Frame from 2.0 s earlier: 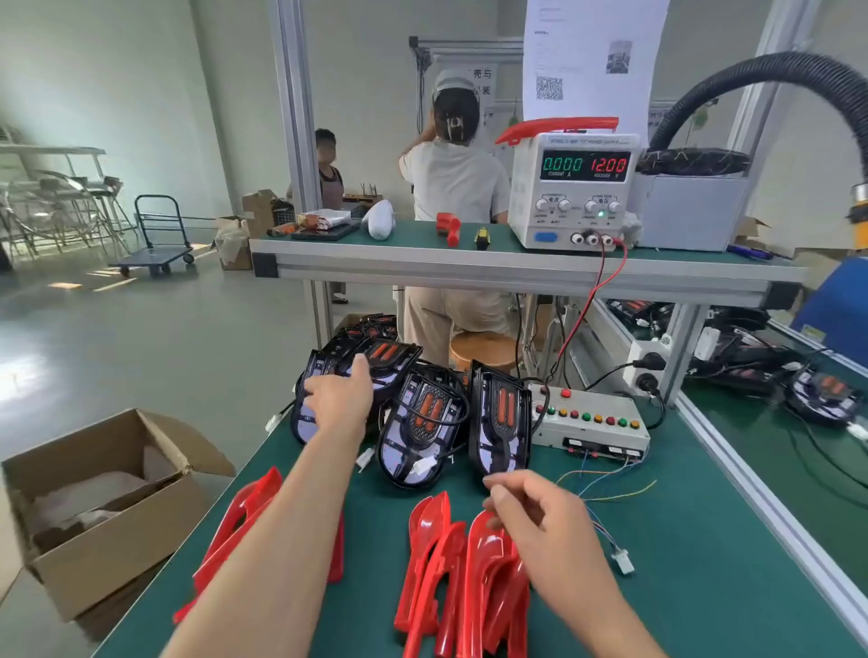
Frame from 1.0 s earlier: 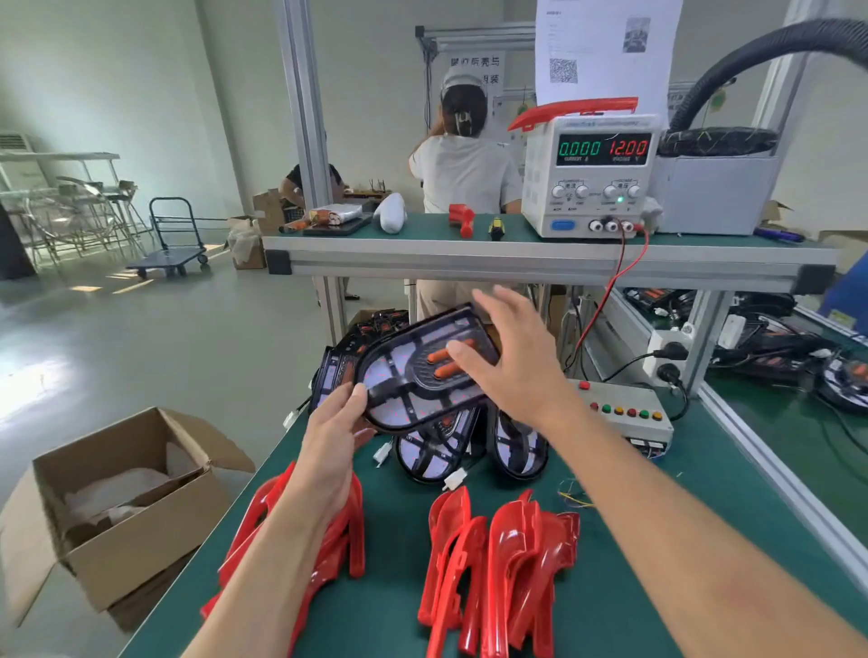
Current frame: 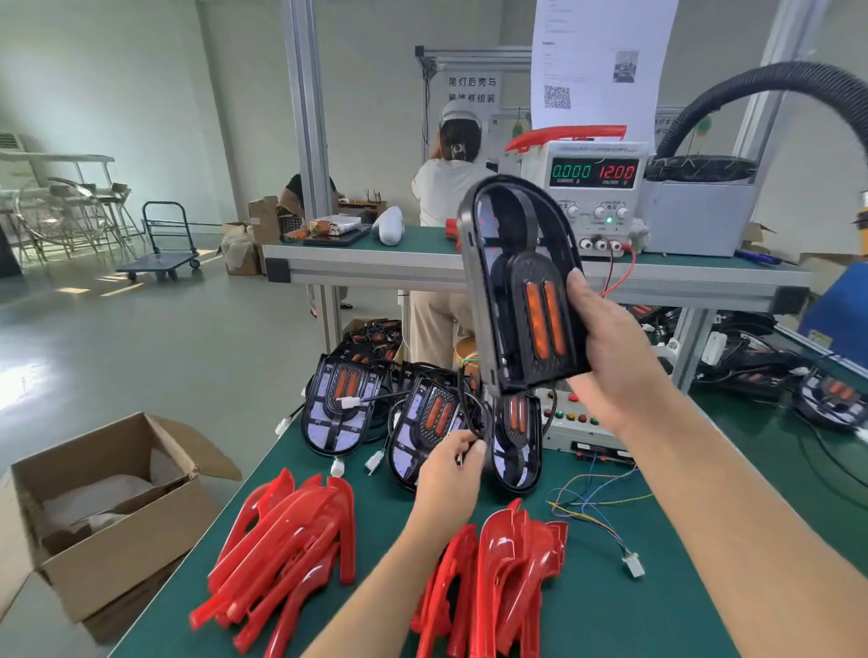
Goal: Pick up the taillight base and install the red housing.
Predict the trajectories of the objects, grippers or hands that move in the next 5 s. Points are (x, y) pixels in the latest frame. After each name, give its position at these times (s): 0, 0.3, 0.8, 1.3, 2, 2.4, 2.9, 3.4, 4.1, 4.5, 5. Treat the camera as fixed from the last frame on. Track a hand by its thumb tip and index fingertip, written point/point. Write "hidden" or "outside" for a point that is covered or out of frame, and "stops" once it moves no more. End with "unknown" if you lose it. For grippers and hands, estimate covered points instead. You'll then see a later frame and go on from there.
black taillight base with cable: (526, 285) (532, 270) (544, 363) (561, 471) (527, 547) (442, 575) (388, 600) (422, 577) (475, 573) (486, 582) (485, 581)
curved red housing piece: (495, 570) (495, 570) (495, 570) (495, 570) (495, 570) (495, 570) (495, 570) (540, 516) (526, 526) (519, 526) (512, 523)
left hand: (485, 448)/(483, 441) (460, 390)/(481, 399) (408, 402)/(435, 417) (457, 521)/(475, 539) (513, 522)/(511, 490) (371, 489)/(434, 512) (317, 512)/(375, 525) (353, 496)/(403, 510) (414, 489)/(451, 516) (429, 495)/(455, 533) (426, 498)/(461, 527)
right hand: (570, 274)/(517, 291) (572, 267)/(523, 278) (578, 347)/(532, 358) (585, 465)/(553, 475) (580, 531)/(536, 509) (510, 541)/(472, 563) (459, 563)/(506, 592) (539, 529)/(554, 553) (526, 541)/(539, 537) (515, 551)/(528, 529) (529, 560)/(533, 524)

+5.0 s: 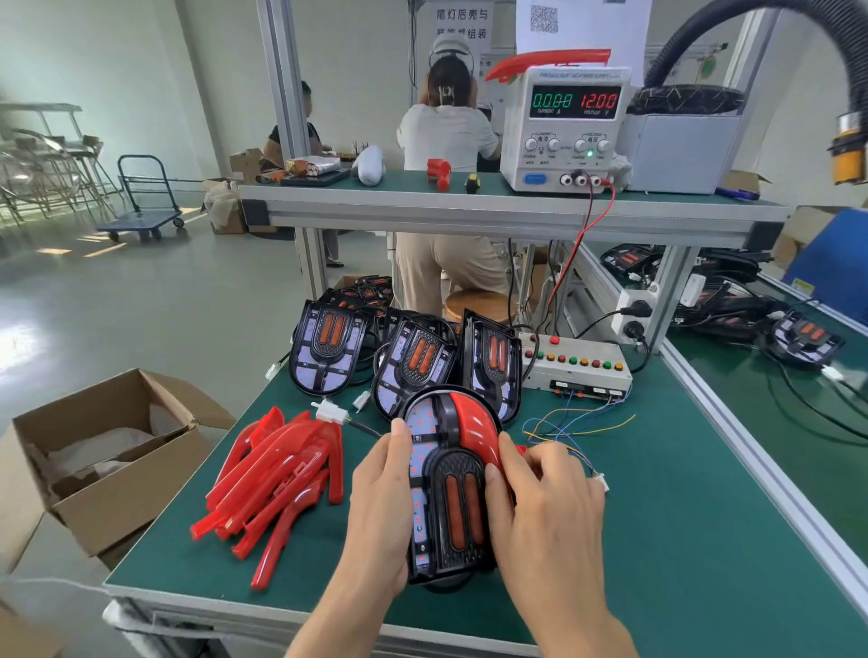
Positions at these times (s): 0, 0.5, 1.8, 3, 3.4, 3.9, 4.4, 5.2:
black taillight base with cable: (454, 484) (451, 471) (492, 458) (491, 456) (489, 450) (486, 453) (488, 453) (512, 487)
curved red housing piece: (486, 442) (485, 444) (502, 403) (500, 400) (497, 392) (493, 395) (496, 397) (508, 425)
left hand: (402, 416)/(436, 444) (382, 410)/(426, 426) (456, 390)/(479, 405) (435, 390)/(467, 398) (443, 380)/(457, 392) (450, 402)/(453, 406) (450, 403)/(456, 405) (484, 428)/(483, 426)
right hand: (498, 470)/(503, 441) (520, 460)/(518, 423) (555, 414)/(533, 413) (568, 409)/(544, 397) (565, 398)/(537, 388) (559, 398)/(536, 396) (563, 402)/(542, 401) (483, 410)/(499, 441)

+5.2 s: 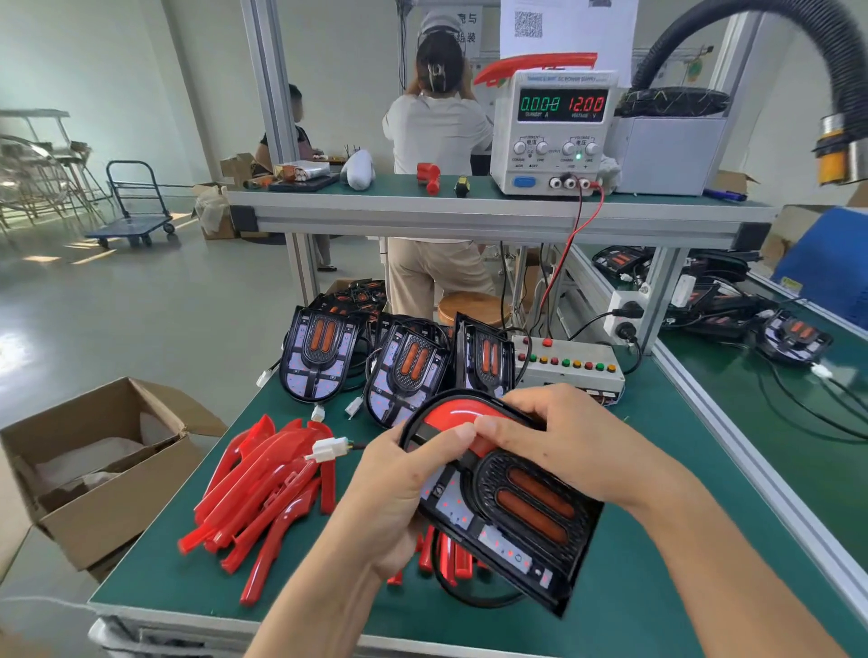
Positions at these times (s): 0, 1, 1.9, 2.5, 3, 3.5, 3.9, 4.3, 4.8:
black taillight base with cable: (505, 495) (484, 494) (510, 519) (495, 517) (468, 496) (511, 473) (556, 472) (605, 483) (610, 515)
curved red housing piece: (499, 433) (491, 436) (516, 451) (518, 458) (493, 438) (539, 439) (592, 448) (641, 464) (643, 496)
left hand: (475, 436)/(474, 433) (458, 448)/(462, 436) (467, 433)/(471, 442) (467, 433)/(473, 442) (441, 425)/(453, 434) (417, 338)/(481, 387) (464, 369)/(498, 391) (343, 457)/(332, 457) (292, 481)/(280, 484)
right hand: (474, 418)/(490, 448) (496, 436)/(478, 446) (474, 462)/(503, 457) (495, 432)/(491, 457) (536, 473)/(511, 487) (526, 477)/(496, 482) (575, 486)/(535, 474) (629, 504)/(583, 499) (633, 537)/(597, 536)

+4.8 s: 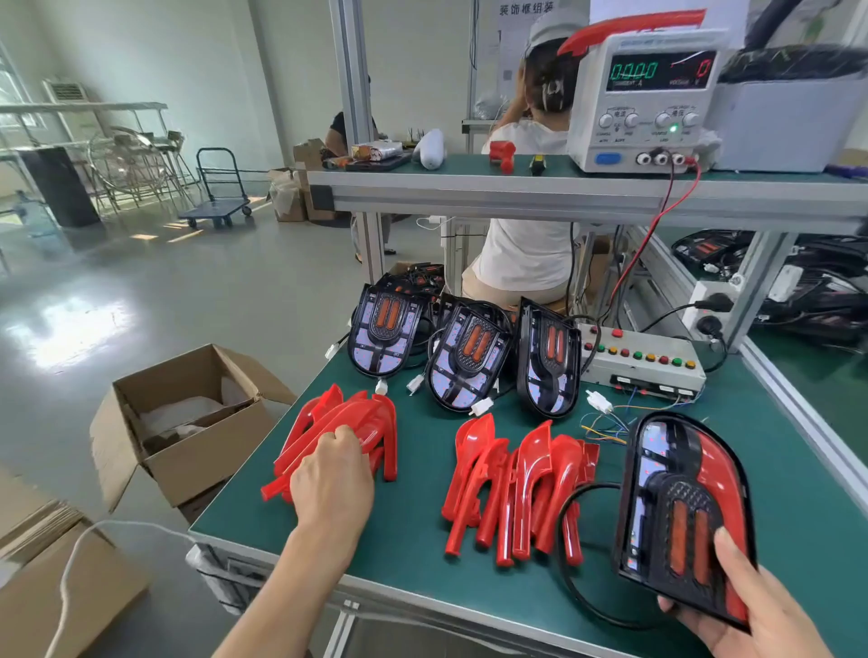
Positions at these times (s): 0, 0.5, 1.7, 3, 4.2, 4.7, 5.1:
black taillight base with cable: (685, 516) (684, 521) (659, 495) (660, 484) (682, 457) (675, 458) (661, 465)
curved red housing piece: (727, 499) (724, 502) (710, 479) (710, 471) (726, 436) (719, 438) (702, 443)
curved red housing piece: (320, 440) (327, 432) (641, 442) (623, 459) (642, 447) (630, 447) (614, 457)
left hand: (359, 446)/(349, 447) (324, 437)/(317, 436) (613, 479)/(604, 461) (625, 477)/(592, 430) (655, 465)/(631, 432) (605, 399)/(634, 419) (591, 399)/(617, 417)
right hand: (711, 541)/(669, 535) (710, 545)/(662, 545) (663, 509)/(651, 507) (680, 510)/(641, 493) (676, 531)/(645, 525) (644, 532)/(624, 532) (630, 548)/(618, 539)

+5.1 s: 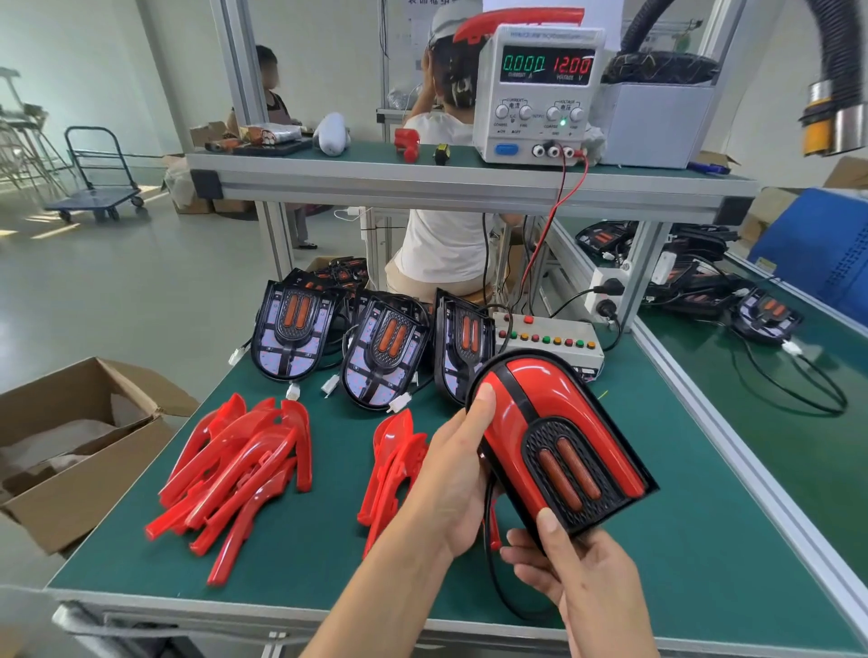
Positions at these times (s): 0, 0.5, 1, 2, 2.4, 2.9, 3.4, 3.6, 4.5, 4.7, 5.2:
black taillight base with cable: (562, 445) (558, 445) (557, 451) (542, 458) (555, 445) (554, 455) (555, 449) (559, 449) (465, 444) (459, 450) (488, 454)
curved red housing piece: (595, 421) (590, 422) (584, 423) (556, 427) (566, 419) (562, 433) (567, 430) (578, 428) (532, 413) (535, 414) (577, 414)
curved red housing piece: (513, 445) (509, 445) (506, 450) (493, 459) (506, 446) (504, 455) (508, 448) (512, 448) (422, 446) (416, 452) (445, 454)
left hand: (495, 388)/(523, 402) (487, 389)/(521, 406) (481, 388)/(516, 407) (487, 393)/(510, 406) (485, 395)/(519, 406) (493, 398)/(514, 411) (516, 432)/(514, 417) (517, 431)/(512, 422) (425, 417)/(454, 417) (420, 422)/(451, 428) (448, 426)/(469, 424)
right hand: (536, 529)/(528, 520) (525, 526)/(520, 525) (526, 534)/(521, 524) (520, 541)/(511, 540) (528, 520)/(530, 525) (524, 532)/(518, 525) (537, 526)/(519, 515) (541, 524)/(526, 514) (559, 485)/(551, 475) (524, 420)/(525, 429) (545, 444)/(533, 435)

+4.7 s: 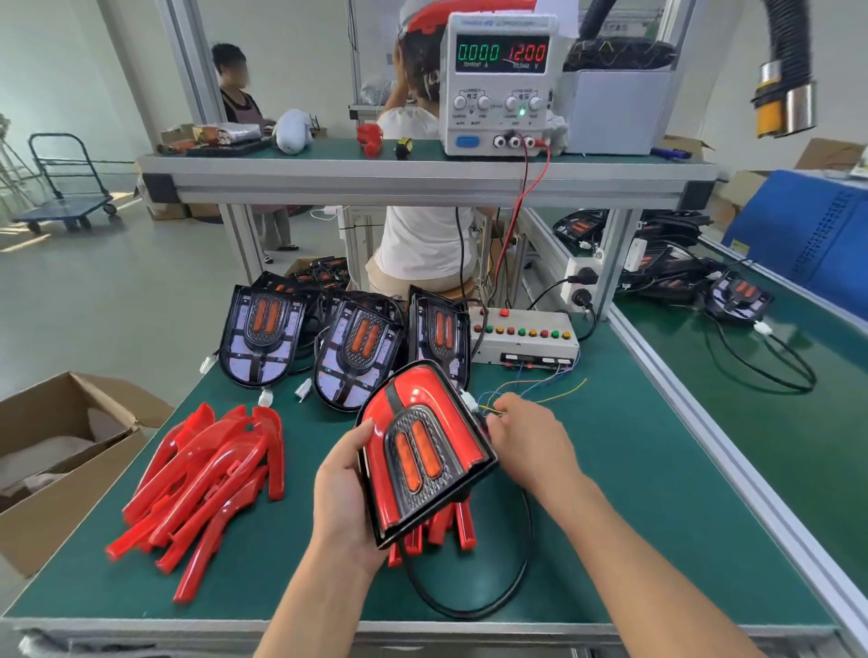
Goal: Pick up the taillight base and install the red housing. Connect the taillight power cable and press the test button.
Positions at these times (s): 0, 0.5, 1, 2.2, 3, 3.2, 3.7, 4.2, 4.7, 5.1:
black taillight base with cable: (423, 450) (456, 452) (605, 515) stops
curved red housing piece: (454, 417) (495, 415) (656, 500) stops
curved red housing piece: (380, 454) (410, 455) (569, 511) stops
left hand: (385, 424)/(418, 428) (413, 427)/(438, 423) (573, 474)/(562, 459) (553, 394)/(555, 396) (547, 390)/(558, 408) (545, 393)/(553, 411) (545, 392)/(554, 409) (532, 366)/(557, 399) (545, 370)/(567, 404) (563, 392)/(562, 407)
right hand: (497, 415)/(499, 424) (517, 438)/(506, 429) (661, 447)/(639, 458) (583, 422)/(578, 433) (570, 421)/(568, 425) (564, 423)/(572, 436) (563, 422)/(580, 445) (565, 417)/(568, 433) (565, 413)/(574, 434) (559, 412)/(564, 430)

